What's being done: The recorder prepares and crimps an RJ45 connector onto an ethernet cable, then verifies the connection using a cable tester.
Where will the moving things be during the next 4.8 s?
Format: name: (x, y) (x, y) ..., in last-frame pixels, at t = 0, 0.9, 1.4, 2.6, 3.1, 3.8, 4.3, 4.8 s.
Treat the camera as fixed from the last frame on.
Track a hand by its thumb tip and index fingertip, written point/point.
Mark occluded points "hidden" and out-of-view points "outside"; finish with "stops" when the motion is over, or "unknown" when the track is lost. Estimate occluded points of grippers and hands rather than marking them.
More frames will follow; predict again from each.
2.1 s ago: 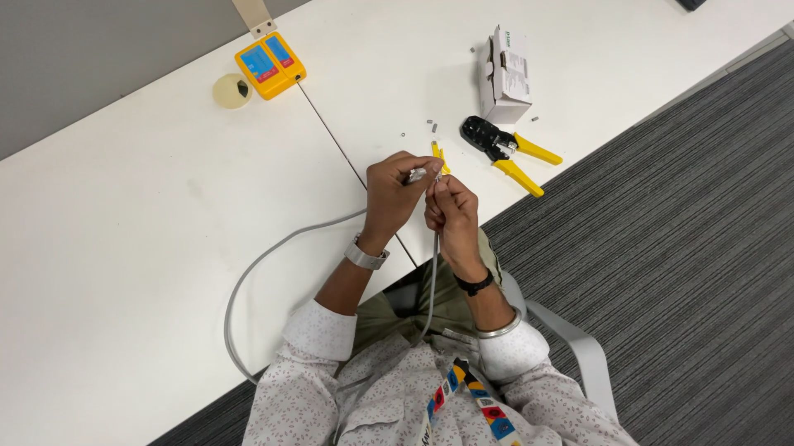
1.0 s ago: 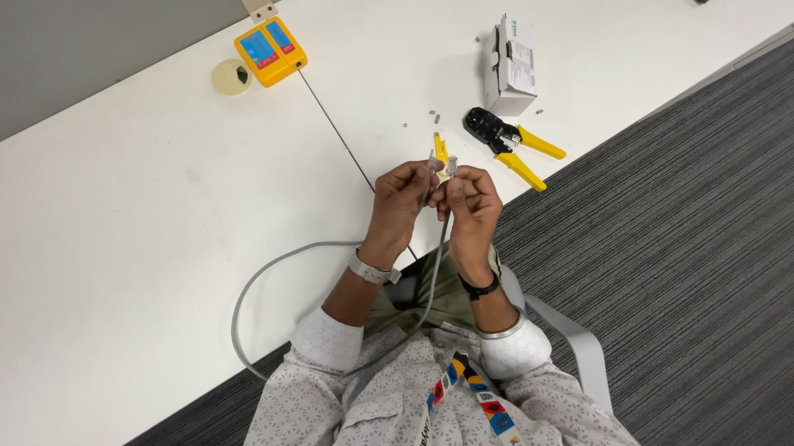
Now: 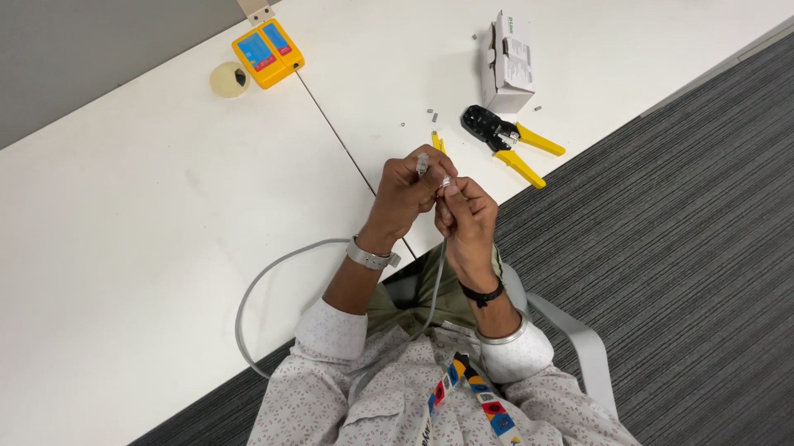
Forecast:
long gray ethernet cable: (239, 334) (241, 330) (249, 329) (245, 343) (237, 345) (237, 347) (253, 335) (405, 17)
left hand: (440, 167)/(447, 176) (431, 171)/(448, 174) (437, 177)/(453, 181) (437, 188)/(441, 179) (432, 187)/(441, 192) (425, 182)/(435, 188) (417, 160)/(430, 147) unknown
right hand: (452, 184)/(442, 195) (443, 192)/(439, 193) (448, 191)/(447, 188) (446, 165)/(444, 161) (446, 165)/(443, 171) (440, 168)/(439, 166) (477, 153)/(450, 155) (542, 7)/outside

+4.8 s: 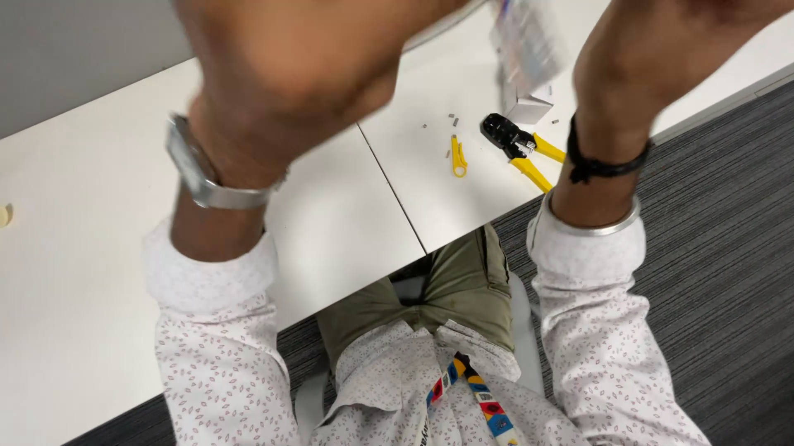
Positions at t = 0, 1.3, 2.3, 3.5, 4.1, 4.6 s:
long gray ethernet cable: (447, 25) (338, 25) (382, 31) (383, 43) stops
right hand: (579, 22)/(557, 5) (441, 227)/(447, 208) (462, 226)/(464, 212) (470, 222)/(472, 206) stops

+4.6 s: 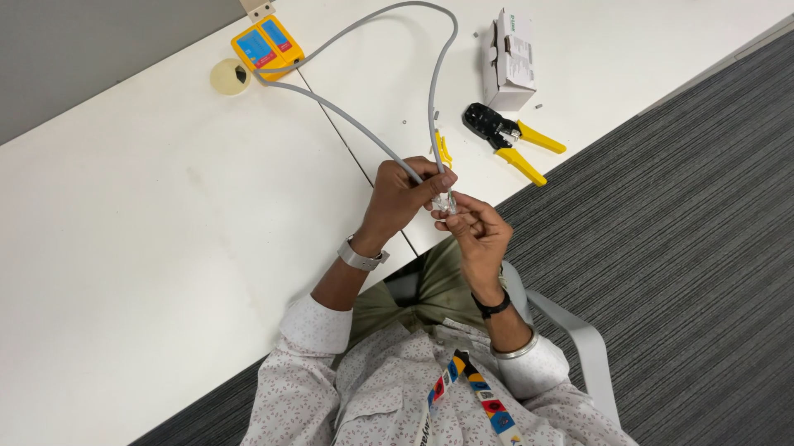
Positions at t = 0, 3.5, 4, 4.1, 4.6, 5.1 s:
long gray ethernet cable: (347, 30) outside outside outside outside hidden
right hand: (452, 215)/(455, 195) (397, 227)/(399, 226) stops

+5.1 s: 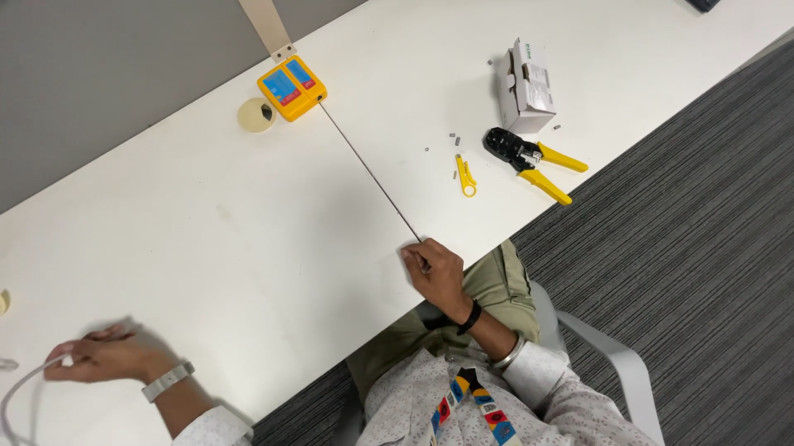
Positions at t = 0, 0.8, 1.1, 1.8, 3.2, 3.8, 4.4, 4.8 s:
short gray ethernet cable: (6, 406) (195, 318) (208, 307) (270, 252) (311, 222) (304, 218) (295, 238) (275, 208)
small yellow wire stripper: (465, 176) (465, 176) (503, 176) (511, 174) (517, 223) (482, 190) (482, 182) (482, 182)
left hand: (62, 348)/(62, 345) (238, 202)/(237, 209) (251, 194)/(253, 201) (413, 168)/(412, 175) (469, 213)/(469, 216) (465, 215)/(466, 215) (465, 239)/(471, 229) (427, 234)/(437, 223)
right hand: (406, 252)/(406, 250) (371, 172)/(378, 133) (456, 215)/(478, 178) (438, 158)/(449, 124) (493, 267)/(488, 249) (484, 218)/(480, 195) (473, 261)/(472, 235) (495, 253)/(491, 235)

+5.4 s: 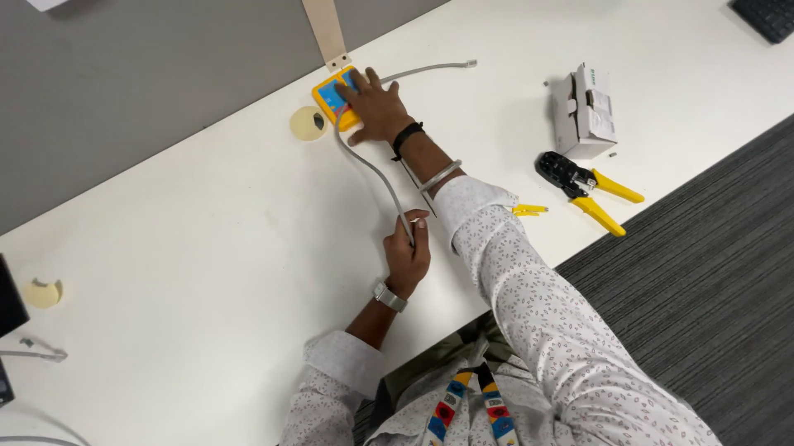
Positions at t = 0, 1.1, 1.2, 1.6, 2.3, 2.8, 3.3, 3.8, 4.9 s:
short gray ethernet cable: (340, 134) (380, 87) (379, 79) (378, 120) (367, 83) (340, 91) (296, 119) (336, 105) (333, 113)
yellow cable tester main unit: (335, 102) (374, 194) stops
yellow cable tester remote unit: (355, 84) (399, 182) stops
left hand: (422, 220)/(426, 214) (406, 197)/(407, 185) (405, 204)/(409, 189) (378, 257)/(383, 242) (401, 203)/(408, 200) (421, 210)/(425, 206) (419, 208)/(425, 205) (431, 213)/(434, 221) (431, 213)/(437, 219)
right hand: (352, 144)/(341, 79) (555, 192)/(551, 181) (532, 177)/(534, 161) (485, 119)/(490, 89) (455, 98)/(454, 44) (448, 94)/(450, 79) (439, 222)/(434, 206) (605, 144)/(614, 134) (503, 92)/(527, 68)

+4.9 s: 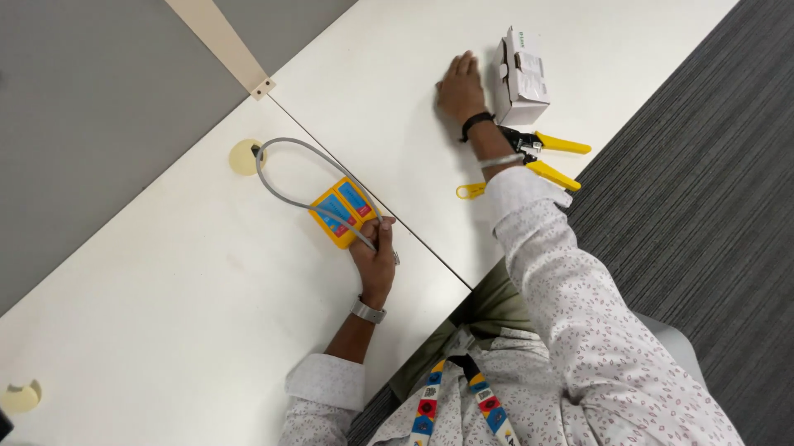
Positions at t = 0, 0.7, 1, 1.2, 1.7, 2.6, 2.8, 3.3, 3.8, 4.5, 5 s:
short gray ethernet cable: (264, 145) (261, 140) (102, 171) (179, 151) (321, 105) (247, 97) (275, 83) (320, 72) (292, 96) (310, 109) (287, 109)
yellow cable tester main unit: (335, 216) (335, 216) (329, 216) (341, 222) (397, 228) (392, 245) (393, 245) (405, 254) (390, 241) (400, 236) (402, 258)
yellow cable tester remote unit: (356, 199) (356, 199) (342, 200) (357, 217) (421, 221) (415, 241) (414, 241) (435, 182) (431, 236) (418, 218) (418, 218)
left hand: (387, 222)/(395, 226) (382, 223)/(370, 211) (324, 211)/(322, 210) (320, 209)/(322, 207) (373, 208)/(376, 205) (376, 211)/(374, 208) (375, 212)/(373, 209) (389, 218)/(388, 213) (370, 205)/(373, 207) (362, 211)/(372, 208) (356, 209)/(365, 205)
right hand: (440, 85)/(458, 57) (463, 252)/(461, 242) (350, 247)/(323, 197) (361, 253)/(331, 199) (419, 259)/(401, 196) (408, 212)/(402, 205) (410, 207)/(401, 206) (442, 145)/(431, 152) (406, 199)/(405, 191) (402, 244)/(405, 203) (403, 259)/(402, 230)

